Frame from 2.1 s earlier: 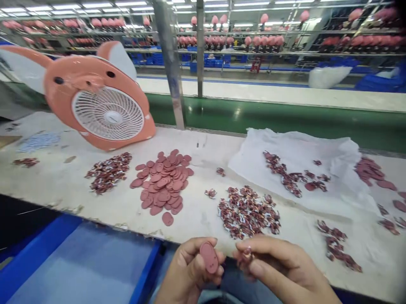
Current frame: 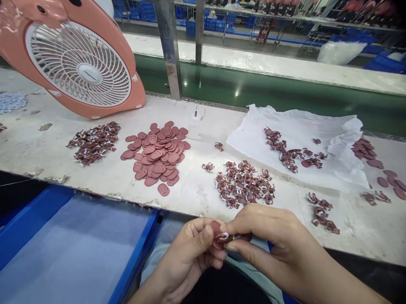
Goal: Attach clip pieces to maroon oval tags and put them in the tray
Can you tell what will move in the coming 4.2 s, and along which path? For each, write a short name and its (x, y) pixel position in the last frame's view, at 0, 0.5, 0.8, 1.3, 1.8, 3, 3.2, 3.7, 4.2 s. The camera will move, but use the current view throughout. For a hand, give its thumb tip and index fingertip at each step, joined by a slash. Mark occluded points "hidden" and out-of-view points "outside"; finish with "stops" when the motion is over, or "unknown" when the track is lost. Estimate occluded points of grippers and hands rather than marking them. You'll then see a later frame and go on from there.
maroon oval tag: (217, 234) (217, 232) (217, 231) (217, 230) (216, 231) (207, 232) stops
maroon and white clip piece: (226, 238) (225, 236) (224, 236) (224, 234) (223, 236) (212, 227) (212, 227) (213, 231) (212, 232)
left hand: (212, 227)/(222, 240) (213, 225)/(219, 236) (212, 225)/(220, 234) (214, 225)/(222, 234) (212, 224)/(221, 233) (200, 218)/(211, 230) (199, 219)/(210, 231) (202, 220)/(214, 230) (203, 221)/(213, 230)
right hand: (231, 244)/(223, 243) (229, 243)/(219, 238) (229, 242)/(217, 237) (230, 241)/(219, 234) (229, 241)/(219, 236) (221, 230)/(206, 223) (221, 233)/(207, 224) (220, 236)/(209, 231) (217, 237)/(208, 233)

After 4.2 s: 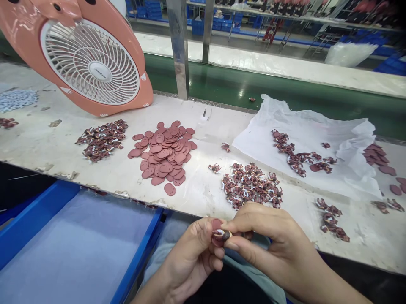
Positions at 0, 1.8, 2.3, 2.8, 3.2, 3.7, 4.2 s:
maroon oval tag: (217, 231) (76, 215) (99, 198) hidden hidden hidden hidden
maroon and white clip piece: (223, 235) (60, 233) (94, 206) hidden hidden hidden hidden
maroon oval tag: (170, 190) (170, 190) (170, 190) (170, 190) (171, 191) (193, 227) (235, 240)
needle-tip glue bottle: (202, 126) (202, 126) (202, 126) (202, 126) (203, 128) (215, 192) (259, 219)
left hand: (213, 223)/(223, 232) (77, 216)/(77, 220) (103, 200)/(101, 201) (96, 195)/(92, 197) (173, 215)/(171, 197) (182, 225)/(184, 238) (230, 258)/(236, 233)

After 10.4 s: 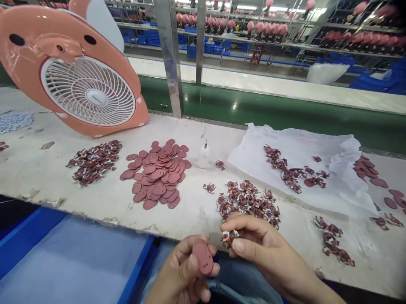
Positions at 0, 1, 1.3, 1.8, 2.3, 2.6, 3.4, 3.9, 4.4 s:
maroon and white clip piece: (230, 238) (215, 265) (214, 268) (213, 273) (212, 273) (211, 276) (209, 277) (208, 277) (204, 282)
right hand: (232, 241)/(225, 227) (217, 274)/(207, 266) (221, 274)/(210, 278) (222, 279)/(211, 285) (227, 277)/(210, 283) (225, 279)/(212, 284) (219, 280)/(209, 288) (219, 281)/(209, 291) (216, 288)/(200, 294)

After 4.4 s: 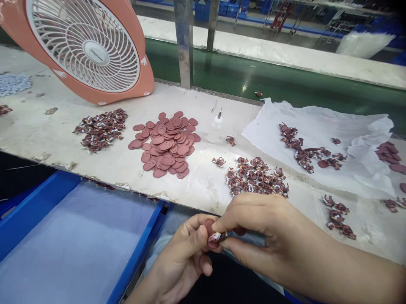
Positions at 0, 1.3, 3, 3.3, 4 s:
maroon oval tag: (212, 233) (197, 210) hidden hidden hidden
maroon and white clip piece: (218, 237) (200, 223) (107, 194) hidden hidden
needle-tip glue bottle: (217, 127) (217, 127) (217, 127) (217, 127) (226, 134)
left hand: (207, 226)/(213, 227) (174, 227)/(195, 209) (113, 194)/(111, 196) (84, 194)/(77, 189) (136, 174)/(140, 168)
right hand: (228, 243)/(215, 245) (212, 225)/(199, 221) unknown

